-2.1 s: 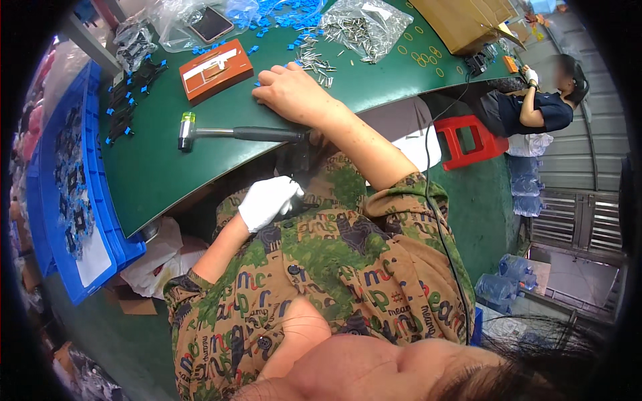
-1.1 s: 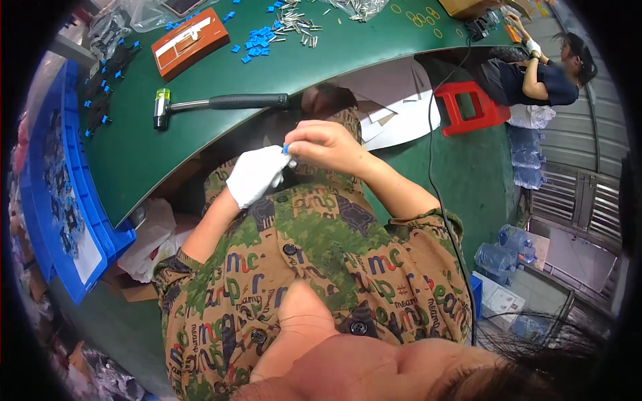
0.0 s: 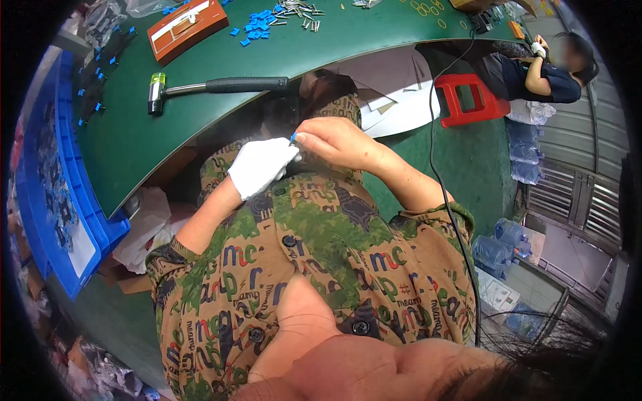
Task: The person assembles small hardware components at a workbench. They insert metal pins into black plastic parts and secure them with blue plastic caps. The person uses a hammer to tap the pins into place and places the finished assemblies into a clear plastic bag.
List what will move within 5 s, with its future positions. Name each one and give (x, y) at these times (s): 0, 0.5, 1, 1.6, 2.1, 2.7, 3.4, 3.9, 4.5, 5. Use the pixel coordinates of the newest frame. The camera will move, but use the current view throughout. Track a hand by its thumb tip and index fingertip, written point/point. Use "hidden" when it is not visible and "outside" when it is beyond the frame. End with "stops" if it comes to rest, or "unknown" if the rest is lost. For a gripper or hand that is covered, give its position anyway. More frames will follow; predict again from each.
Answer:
black plastic four-armed bracket: (292, 167) (292, 173) (285, 164) (261, 143) (267, 156) (275, 146) (275, 153) (277, 153) (278, 160) (281, 163)
small blue plastic cap: (293, 137) (292, 148) (270, 147) (239, 148) (241, 151) (246, 169) hidden hidden hidden hidden
small metal pin: hidden hidden hidden hidden (308, 53) (284, 119) (270, 135) (264, 123) hidden hidden
left hand: (291, 154)/(291, 161) (294, 157)/(291, 166) (284, 146)/(288, 160) (231, 140)/(259, 127) (231, 128)/(266, 138) (266, 140)/(279, 125) (273, 143)/(278, 139) (268, 141)/(273, 138) (269, 147)/(280, 151) (273, 150)/(283, 154)
right hand: (299, 141)/(302, 140) (297, 153)/(304, 150) (288, 150)/(302, 161) (296, 24)/(290, 14) (315, 75)/(318, 53) (292, 123)/(296, 113) (274, 146)/(283, 135) (274, 134)/(277, 123) (275, 135)/(271, 128) (277, 137)/(277, 133)

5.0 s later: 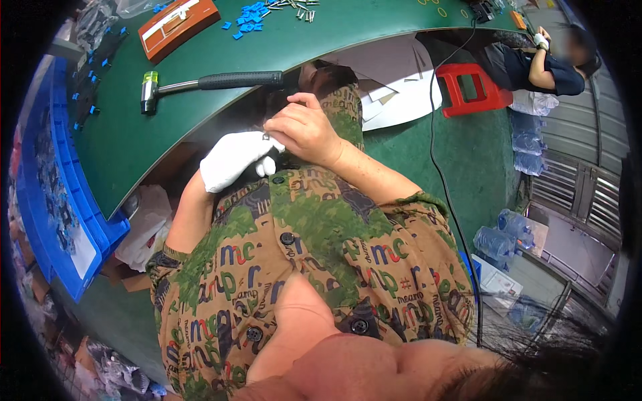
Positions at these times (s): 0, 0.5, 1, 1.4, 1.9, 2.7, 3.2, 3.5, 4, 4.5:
black plastic four-armed bracket: (276, 158) (278, 161) (278, 161) (278, 160) (283, 161) (284, 165) (284, 167) (284, 171) (280, 168) (235, 144)
small blue plastic cap: hidden hidden hidden hidden hidden (276, 131) (274, 142) (270, 144) (262, 150) (254, 155)
left hand: (267, 146)/(277, 150) (267, 147)/(278, 151) (269, 146)/(279, 152) (270, 145)/(278, 153) (277, 148)/(282, 153) (277, 149)/(284, 154) (278, 152)/(279, 161) (278, 161)/(279, 164) (273, 150)/(275, 168) (219, 159)/(234, 121)
right hand: (271, 133)/(270, 128) (270, 135)/(272, 132) (288, 113)/(280, 104) (273, 30)/(265, 25) (281, 42)/(303, 40) (283, 133)/(292, 131) (282, 141)/(291, 139) (281, 151)/(293, 146) (276, 153)/(296, 160) (307, 34)/(301, 27)

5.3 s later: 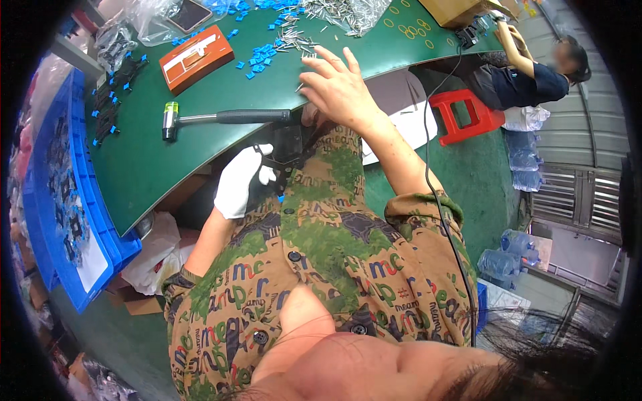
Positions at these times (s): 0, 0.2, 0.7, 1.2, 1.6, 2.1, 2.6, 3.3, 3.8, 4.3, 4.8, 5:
black plastic four-armed bracket: (278, 168) (281, 169) (286, 169) (282, 170) (280, 171) (275, 178) (278, 189) (282, 195) stops
small blue plastic cap: (281, 198) (284, 199) (288, 199) (281, 187) (275, 193) (267, 200) (270, 205) hidden hidden hidden hidden hidden
small metal pin: (299, 87) (299, 87) (302, 105) (273, 149) (272, 151) hidden hidden hidden hidden (278, 169) (279, 170) hidden
left hand: (257, 156)/(269, 149) (258, 154)/(272, 149) (269, 158)/(279, 155) (271, 154)/(275, 149) (272, 158)/(271, 149) (265, 160)/(271, 164) (271, 172)/(278, 175) (276, 181)/(284, 188) (275, 179)/(281, 188) (279, 178)/(284, 187) stops
right hand: (305, 91)/(304, 76) (305, 99)/(302, 78) (311, 111)/(310, 103) (280, 156)/(281, 145) (277, 158)/(279, 148) (281, 154)/(267, 145) (283, 162)/(276, 155) (285, 165)/(279, 156) (268, 78)/(256, 74) (309, 107)/(302, 95) (285, 160)/(278, 156) (283, 170)/(275, 166)

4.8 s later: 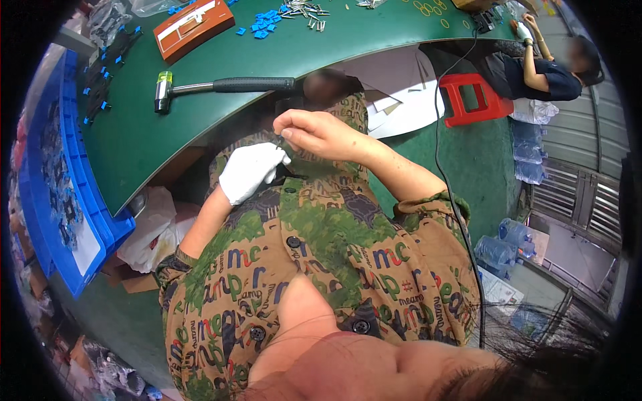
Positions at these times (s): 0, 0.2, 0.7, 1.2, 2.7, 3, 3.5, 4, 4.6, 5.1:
black plastic four-armed bracket: (282, 171) (282, 172) (283, 173) (285, 175) (282, 141) (283, 143) (283, 145) (283, 144) (283, 153) (280, 152)
small blue plastic cap: hidden hidden hidden hidden (300, 163) (302, 164) (300, 167) (291, 161) (289, 168) (274, 177)
small blue plastic cap: hidden hidden hidden hidden (302, 119) (304, 122) (304, 127) (305, 132) (303, 141) (300, 151)
small metal pin: hidden hidden hidden hidden hidden hidden (300, 75) (286, 101) (268, 136) (265, 124)
left hand: (279, 153)/(284, 164) (280, 154)/(284, 164) (283, 156)/(285, 167) (285, 161)/(287, 170) (270, 133)/(279, 121) (272, 134)/(283, 124) (271, 137)/(281, 129) (274, 137)/(283, 133) (277, 137)/(280, 137) (268, 137)/(279, 136)
right hand: (287, 133)/(278, 129) (284, 144)/(275, 140) (286, 148)/(278, 144) (283, 154)/(271, 145) (314, 78)/(310, 63) (312, 76)/(307, 66) (311, 72)/(308, 62) (306, 100)/(306, 93) (279, 137)/(277, 130) (308, 84)/(305, 74)

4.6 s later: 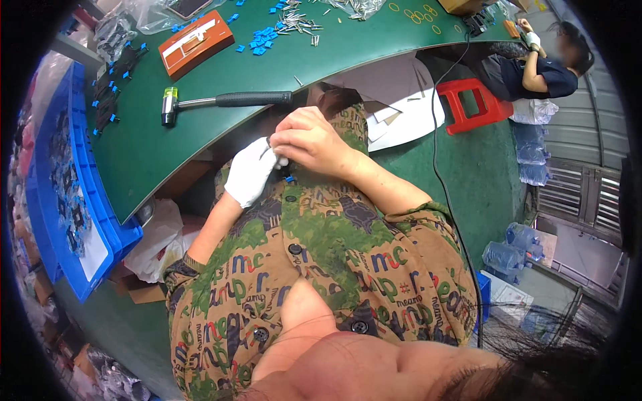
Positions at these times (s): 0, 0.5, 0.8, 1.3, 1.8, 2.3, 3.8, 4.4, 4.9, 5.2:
black plastic four-armed bracket: (284, 164) (281, 163) (285, 166) (288, 168) (290, 171) (290, 177) (292, 174) (293, 175) (298, 181) (300, 182)
small blue plastic cap: (290, 178) (276, 188) (279, 192) hidden hidden hidden hidden hidden hidden hidden
small blue plastic cap: (303, 153) (301, 162) (304, 165) (306, 168) (309, 173) (309, 178) (309, 177) (311, 179) (313, 186) (314, 188)
small blue plastic cap: hidden hidden hidden hidden hidden hidden hidden (289, 60) (284, 119) (292, 154)
small metal pin: (269, 148) (266, 137) (269, 137) (272, 142) (274, 146) (277, 150) (280, 146) (281, 148) (288, 154) hidden
left hand: (278, 149)/(281, 149) (269, 149)/(280, 149) (273, 150)/(284, 151) (271, 155)/(280, 150) (274, 158)/(283, 157) (277, 161)/(286, 164) (280, 161)/(287, 162) (282, 162)/(288, 165) (289, 167)/(295, 172) (293, 169)/(295, 176)
right hand: (280, 149)/(277, 142) (306, 97)/(301, 88) (312, 64)/(307, 57) (283, 143)/(268, 136) (281, 145)/(275, 140) (281, 95)/(272, 86) (302, 64)/(288, 62) (289, 64)/(295, 57) (289, 122)/(293, 116) (297, 158)/(305, 153)

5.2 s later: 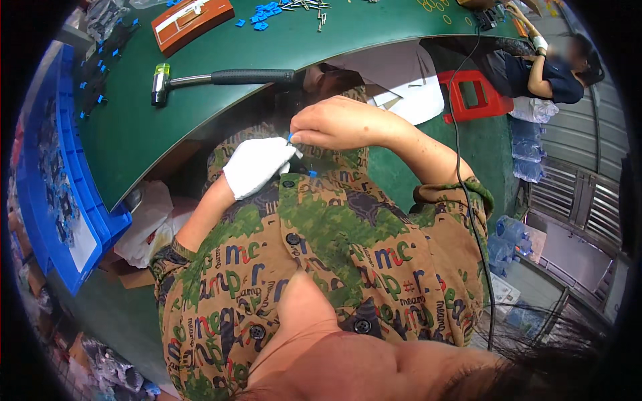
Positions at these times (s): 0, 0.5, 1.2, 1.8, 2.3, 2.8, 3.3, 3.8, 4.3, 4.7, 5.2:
black plastic four-armed bracket: (298, 166) (299, 169) (299, 173) (285, 163) (161, 23) outside outside (174, 5) outside outside outside
mallet with black grip and yellow-black head: (222, 77) (222, 77) (222, 77) (222, 77) (227, 80) outside outside outside outside outside outside
small blue plastic cap: (312, 173) (313, 175) (312, 179) (303, 164) hidden hidden hidden hidden hidden hidden hidden
small blue plastic cap: (291, 137) (291, 141) (291, 148) (265, 149) hidden hidden hidden hidden hidden hidden hidden
left hand: (291, 153)/(292, 159) (294, 156)/(289, 164) (296, 160)/(284, 171) (271, 163)/(278, 156) (146, 30)/(154, 16) outside outside (175, 2)/outside outside outside outside
right hand: (297, 141)/(304, 136) (298, 146)/(305, 141) (299, 152)/(307, 146) (277, 143)/(291, 143) (242, 88)/(248, 73) (318, 24)/(319, 1) outside (286, 7)/outside (279, 7)/outside outside outside

